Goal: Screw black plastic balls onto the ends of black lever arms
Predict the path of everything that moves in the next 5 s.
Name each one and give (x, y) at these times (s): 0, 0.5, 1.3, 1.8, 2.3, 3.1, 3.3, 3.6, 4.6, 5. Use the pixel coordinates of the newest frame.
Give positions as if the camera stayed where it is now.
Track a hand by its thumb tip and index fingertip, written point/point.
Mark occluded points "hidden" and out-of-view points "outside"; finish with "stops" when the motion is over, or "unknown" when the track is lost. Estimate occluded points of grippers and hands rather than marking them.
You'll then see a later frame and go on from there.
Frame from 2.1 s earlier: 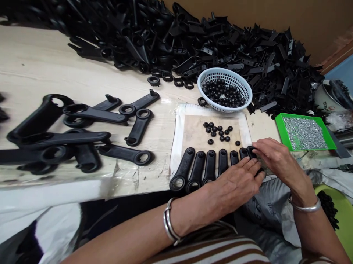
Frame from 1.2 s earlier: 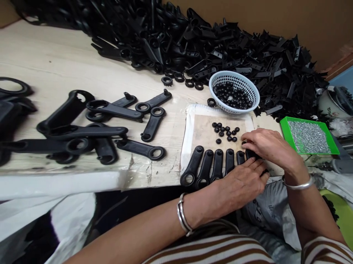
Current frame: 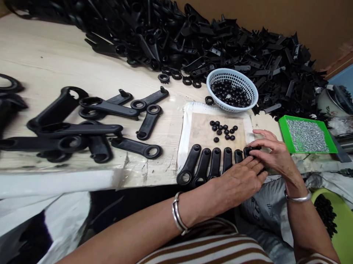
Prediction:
black plastic ball: (250, 149) (249, 150) (248, 138) (251, 150) (243, 152) (237, 152) (240, 150) (240, 151) (241, 150) (238, 152)
left hand: (259, 179)/(265, 175) (260, 180)/(264, 174) (247, 184)/(248, 180) (240, 181)/(244, 172) (241, 180)/(245, 171) (240, 181)/(245, 174) (239, 181)/(245, 172) (240, 181)/(244, 174) stops
right hand: (252, 150)/(250, 146) (251, 150)/(248, 147) (249, 141)/(247, 137) (254, 154)/(245, 148) (248, 155)/(243, 151) (243, 155)/(235, 151) (246, 154)/(240, 150) (245, 154)/(237, 152) (247, 154)/(240, 146) (244, 155)/(236, 153)

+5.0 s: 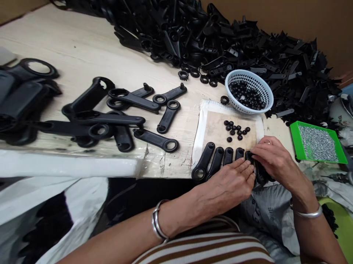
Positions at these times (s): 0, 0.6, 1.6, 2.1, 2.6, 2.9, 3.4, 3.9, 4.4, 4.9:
black plastic ball: (250, 153) (249, 155) (256, 137) (262, 149) (255, 153) (251, 154) (248, 155) (248, 154) (249, 155) (253, 153)
right hand: (255, 157)/(248, 155) (254, 158)/(247, 156) (256, 139)/(253, 135) (264, 153)/(258, 145) (259, 158)/(252, 152) (258, 158)/(250, 156) (261, 159)/(251, 159) (256, 158)/(250, 160) (253, 158)/(247, 154) (256, 157)/(250, 153)

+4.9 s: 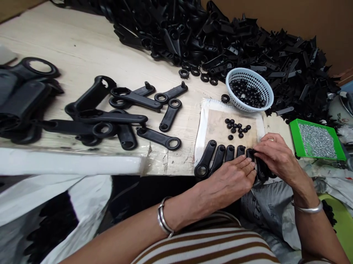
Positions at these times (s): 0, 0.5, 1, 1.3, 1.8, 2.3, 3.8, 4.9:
black plastic ball: (249, 127) (247, 128) (261, 137) (267, 141) (256, 144) (247, 148) (248, 146) (242, 149)
right hand: (256, 155)/(250, 151) (251, 131)/(245, 127) (260, 142)/(258, 134) (263, 146)/(262, 138) (259, 148)/(254, 142) (249, 149)/(245, 147) (250, 149)/(247, 143) (248, 150)/(241, 147)

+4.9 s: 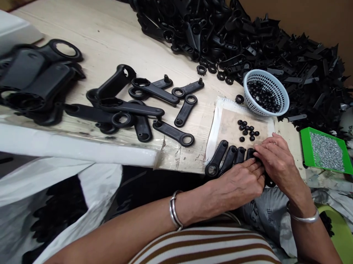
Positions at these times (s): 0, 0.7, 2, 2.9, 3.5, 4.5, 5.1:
black plastic ball: (257, 133) (257, 133) (271, 152) (244, 151) (243, 150) hidden hidden
left hand: (259, 181)/(263, 176) (259, 182)/(262, 179) (240, 179)/(245, 175) (240, 180)/(245, 175) (243, 180)/(245, 175) (237, 184)/(245, 173) (237, 183)/(246, 174)
right hand: (259, 153)/(252, 150) (267, 141)/(261, 135) (268, 157)/(266, 146) (249, 153)/(246, 148) (251, 153)/(245, 156) (249, 154)/(245, 158) (251, 156)/(244, 148)

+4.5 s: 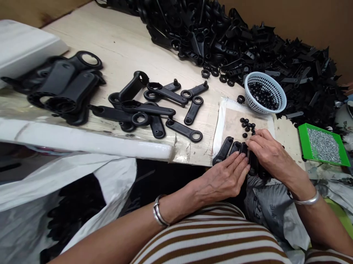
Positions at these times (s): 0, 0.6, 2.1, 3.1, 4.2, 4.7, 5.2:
black plastic ball: (245, 135) (245, 135) (261, 134) (240, 144) (239, 144) hidden hidden
left hand: (242, 175)/(249, 166) (242, 174)/(249, 167) (237, 170)/(238, 160) (234, 169)/(238, 159) (237, 171)/(238, 159) (237, 173)/(239, 159) (223, 166)/(228, 157)
right hand: (252, 148)/(248, 152) (254, 149)/(247, 143) (263, 135)/(255, 127) (244, 145)/(241, 140) (245, 145)/(238, 138) (262, 134)/(260, 134) (260, 137)/(258, 133)

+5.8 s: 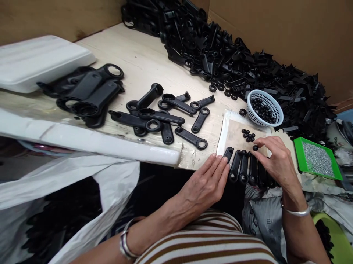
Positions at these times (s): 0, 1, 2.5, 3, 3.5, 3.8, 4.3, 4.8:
black plastic ball: (255, 147) (233, 151) (233, 148) (231, 151) (233, 150) (232, 150) (229, 150) (232, 149)
right hand: (255, 150)/(253, 145) (235, 152)/(239, 154) (235, 152)/(234, 149) (235, 151)/(230, 152) (236, 152)/(234, 153) (237, 152)/(233, 155) (237, 153)/(234, 159) (248, 153)/(242, 139)

